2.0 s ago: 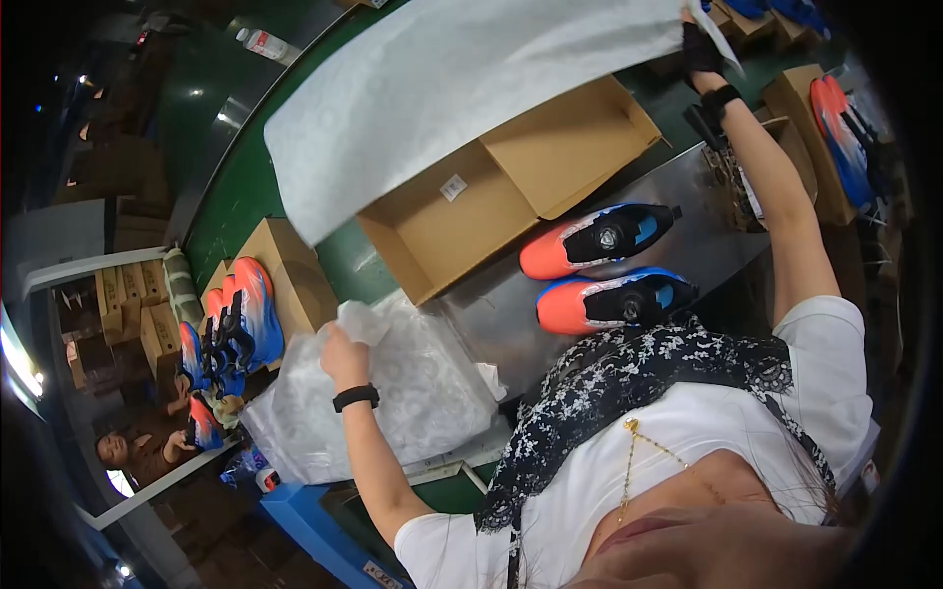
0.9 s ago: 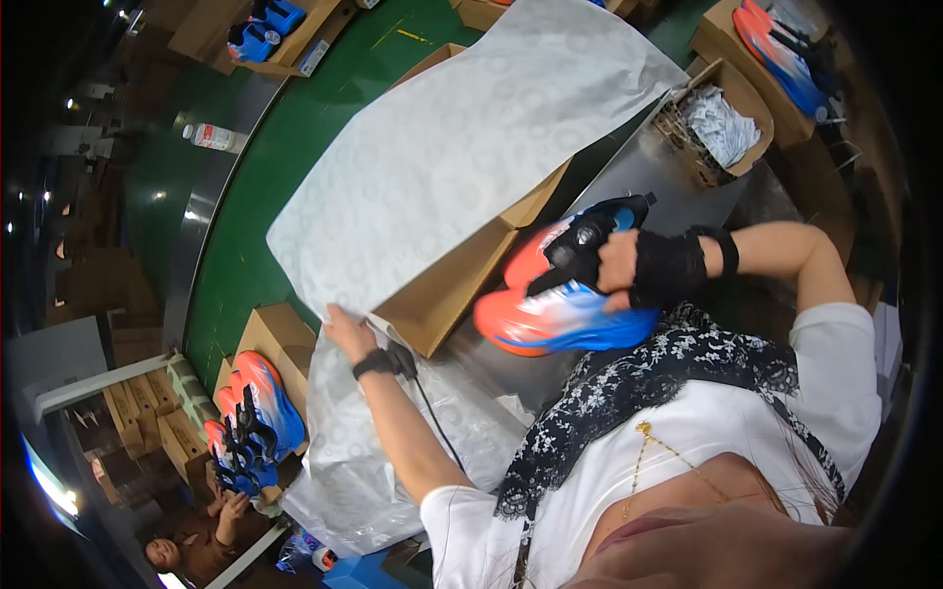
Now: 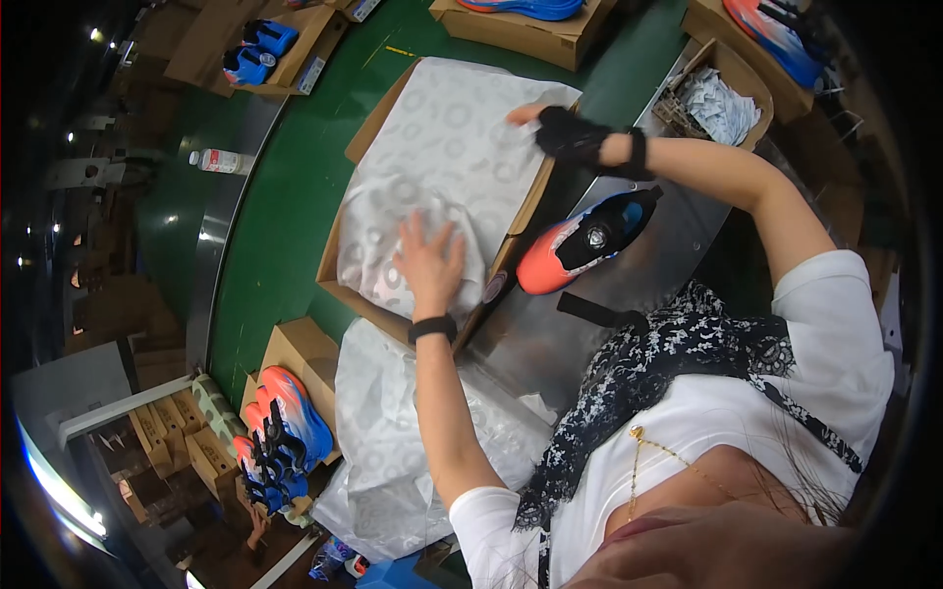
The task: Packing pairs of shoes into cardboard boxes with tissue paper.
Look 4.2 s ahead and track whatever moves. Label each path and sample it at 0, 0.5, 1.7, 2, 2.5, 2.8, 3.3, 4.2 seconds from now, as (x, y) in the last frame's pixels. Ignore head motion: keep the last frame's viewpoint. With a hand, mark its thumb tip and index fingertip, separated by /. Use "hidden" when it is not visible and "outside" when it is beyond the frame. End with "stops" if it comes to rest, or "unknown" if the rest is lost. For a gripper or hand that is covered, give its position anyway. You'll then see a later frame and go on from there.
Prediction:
cardboard shoe box: (435, 221) (435, 221) (419, 191) (456, 196) (345, 277) (299, 521) (505, 567) hidden
white tissue paper sheet: (442, 184) (419, 190) hidden hidden hidden hidden hidden hidden
cardboard shoe box: (523, 32) (523, 32) (523, 32) (523, 32) (523, 32) (509, 33) (494, 159) (487, 209)
orange and blue sneaker: (523, 7) (523, 7) (523, 7) (523, 7) (523, 7) (523, 7) (461, 173) (399, 204)
orange and blue sneaker: hidden hidden hidden hidden outside outside (491, 120) (439, 142)
left hand: (454, 236)/(442, 225) (432, 246)/(411, 238) (385, 269)/(400, 254) (421, 257)/(430, 247) (347, 386)/(359, 344) (356, 480)/(354, 456) (400, 511)/(389, 500) (343, 170)/(342, 164)
right hand: (538, 135)/(511, 121) (632, 189)/(636, 197) (551, 183)/(523, 151) (549, 201)/(516, 199) (542, 81)/(557, 49) (529, 52)/(549, 71) (509, 252)/(523, 260) (380, 106)/(375, 97)

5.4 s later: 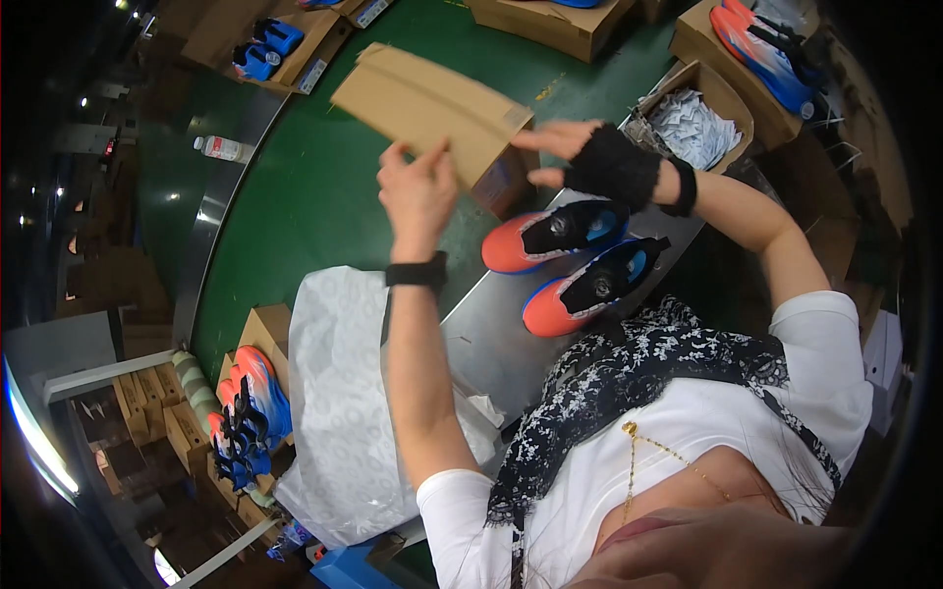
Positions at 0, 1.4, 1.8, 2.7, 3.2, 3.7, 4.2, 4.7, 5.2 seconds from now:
white tissue paper sheet: (346, 390) (277, 316) (351, 274) (449, 137) (449, 151) (436, 136) (437, 128) stops
cardboard shoe box: (435, 125) (440, 168) (440, 168) (440, 168) (440, 168) (440, 168) (440, 168) (440, 168) (421, 159)
orange and blue sneaker: (592, 287) (592, 287) (592, 287) (587, 292) (451, 219) (452, 254) (454, 257) hidden hidden
orange and blue sneaker: (554, 236) (554, 236) (554, 236) (554, 236) (554, 236) (554, 236) (558, 244) (388, 197) (409, 189)
left hand: (441, 154)/(435, 145) (289, 324)/(300, 320) (460, 183)/(413, 160) (393, 260)/(397, 256) (379, 326)/(368, 319) (439, 208)/(423, 192) (528, 264)/(496, 227) (384, 211)/(406, 205) (375, 254)/(391, 246)
right hand: (555, 196)/(539, 167) (502, 291)/(447, 258) (455, 137)/(462, 74) (639, 298)/(617, 265) (500, 199)/(492, 171) (465, 229)/(454, 221) (589, 252)/(522, 219) (532, 236)/(511, 212) (505, 163)/(494, 144)

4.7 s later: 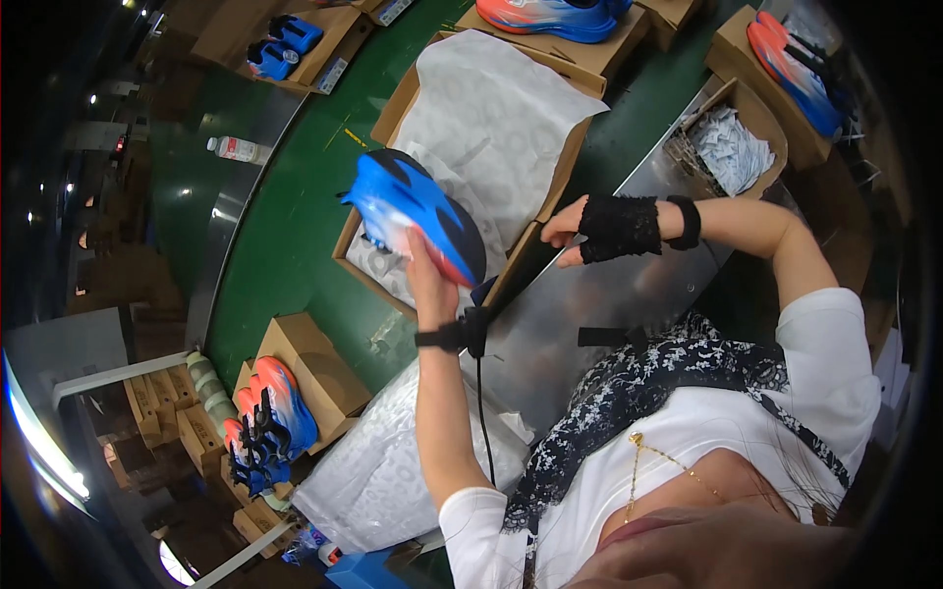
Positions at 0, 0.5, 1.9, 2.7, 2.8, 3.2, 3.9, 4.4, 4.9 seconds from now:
cardboard shoe box: (464, 184) (449, 175) (377, 532) hidden hidden hidden hidden hidden hidden
orange and blue sneaker: (415, 216) (436, 206) hidden hidden hidden hidden hidden hidden hidden
cardboard shoe box: (575, 49) (575, 49) (548, 61) (528, 158) (517, 149) (507, 159) (507, 159) (497, 163) (470, 164)
orange and blue sneaker: (545, 18) (545, 18) (545, 18) (527, 146) (519, 140) (500, 167) (528, 332) (536, 361) (536, 361)
orange and blue sneaker: hidden hidden outside (521, 93) (512, 91) (540, 142) (512, 281) (523, 294) (523, 294)
left hand: (411, 232)/(433, 224) (402, 275)/(416, 264) (393, 475)/(395, 443) (412, 351)/(415, 341) (420, 349)/(421, 338) (428, 350)/(429, 342) (478, 282)/(467, 271) (447, 252)/(432, 236) (394, 237)/(394, 220)
right hand: (566, 263)/(545, 237) (536, 183)/(525, 161) (562, 75)/(577, 94) (524, 169)/(519, 139) (525, 168)/(522, 139) (507, 172)/(503, 143) (563, 329)/(549, 314) (511, 228)/(492, 204) (501, 240)/(478, 189)

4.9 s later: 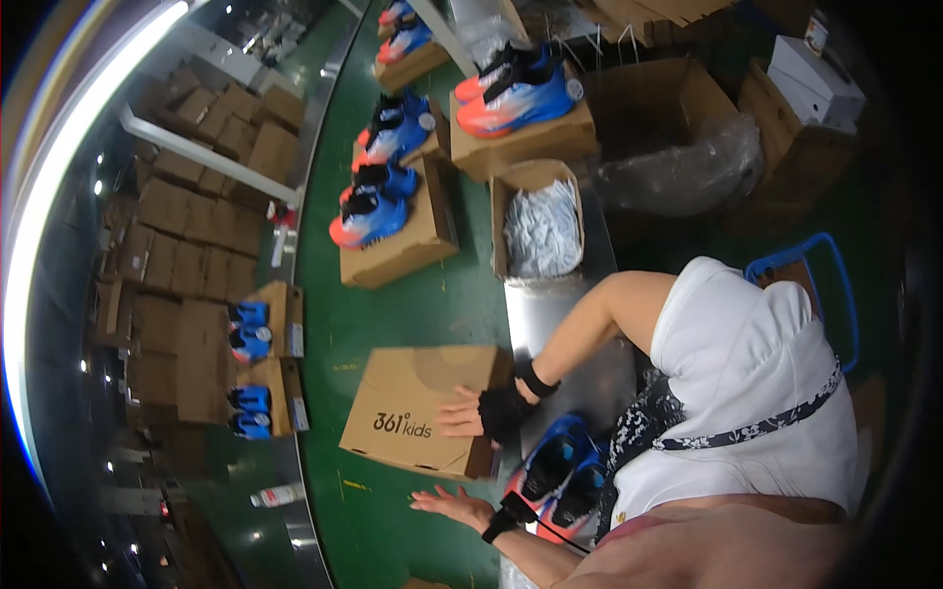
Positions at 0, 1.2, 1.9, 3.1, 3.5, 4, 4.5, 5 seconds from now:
cardboard shoe box: (427, 412) (417, 386) stops
orange and blue sneaker: (575, 505) (575, 505) (575, 505) (575, 505) (575, 505) (575, 510) (421, 435) hidden
white tissue paper sheet: hidden hidden outside (441, 370) (420, 382) (421, 418) (420, 447) (397, 396)
small white packet: hidden (482, 237) (467, 405) hidden hidden hidden hidden hidden
left hand: (415, 497)/(416, 482) outside outside (462, 517)/(435, 536) (465, 502)/(467, 497) (446, 524)/(436, 527) (395, 548)/(399, 538) (454, 417)/(453, 412)
right hand: (495, 439)/(448, 423) (464, 251)/(465, 247) (505, 190)/(489, 178) (424, 94)/(435, 68) (512, 375)/(488, 365) (625, 467)/(612, 467) (459, 430)/(452, 424) (468, 380)/(442, 372)

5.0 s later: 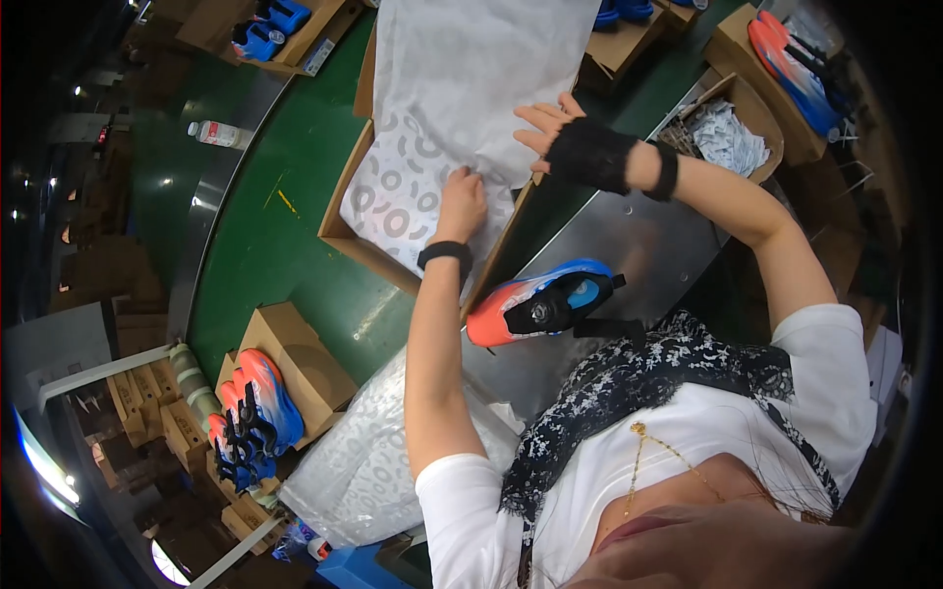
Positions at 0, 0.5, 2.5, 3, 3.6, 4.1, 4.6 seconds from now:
cardboard shoe box: (435, 191) (435, 191) (448, 208) (437, 210) (345, 389) (473, 574) (473, 574)
white tissue paper sheet: (457, 125) (462, 151) hidden hidden hidden hidden hidden
cardboard shoe box: (622, 47) (622, 47) (622, 47) (622, 47) (622, 47) (549, 62) (517, 170)
orange and blue sneaker: (556, 2) (556, 2) (556, 2) (556, 2) (556, 2) (530, 23) (485, 130)
orange and blue sneaker: outside outside outside outside outside (578, 13) (536, 103)
left hand: (477, 186)/(476, 181) (503, 288)/(484, 267) (425, 269)/(427, 264) (423, 275)/(428, 264) (378, 435)/(386, 402) (402, 505)/(417, 480) (463, 299)/(466, 291)
right hand: (538, 169)/(524, 142) (601, 257)/(593, 244) (524, 268)/(491, 252) (514, 212)/(519, 166) (561, 132)/(566, 139) (575, 86)/(582, 102) (543, 160)/(532, 156)

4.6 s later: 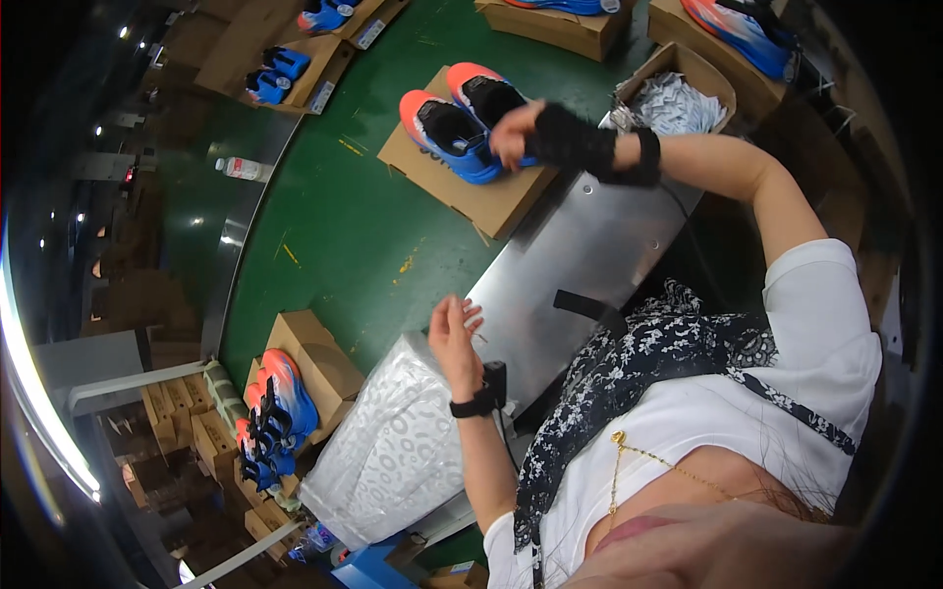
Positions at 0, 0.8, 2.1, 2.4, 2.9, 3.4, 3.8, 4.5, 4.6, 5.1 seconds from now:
cardboard shoe box: (471, 169) (471, 169) (401, 196) (410, 175) (443, 136) (467, 144) (461, 168) stops
orange and blue sneaker: (449, 137) (439, 149) (476, 276) (565, 307) stops
orange and blue sneaker: (494, 103) (484, 117) (474, 198) (522, 255) (541, 257) stops
white tissue paper sheet: hidden hidden hidden hidden hidden hidden hidden (405, 446) (409, 447) (330, 416)
small white packet: hidden hidden hidden hidden hidden hidden (608, 96) (455, 183) (462, 197) (462, 197)
left hand: (452, 301)/(459, 294) (403, 113)/(399, 110) (395, 251)/(402, 252) (386, 193)/(390, 198) (378, 232)/(391, 241) (450, 285)/(441, 279) (384, 388)/(380, 384) (421, 435)/(403, 440) (415, 439)/(401, 443) (283, 437)/(284, 419)
right hand: (508, 157)/(501, 155) (449, 77)/(450, 70) (550, 235)/(514, 225) (543, 248)/(531, 243) (512, 116)/(512, 89) (647, 131)/(647, 121) (630, 98)/(626, 99) (449, 147)/(472, 149) (471, 123)/(482, 127) (648, 118)/(642, 91)

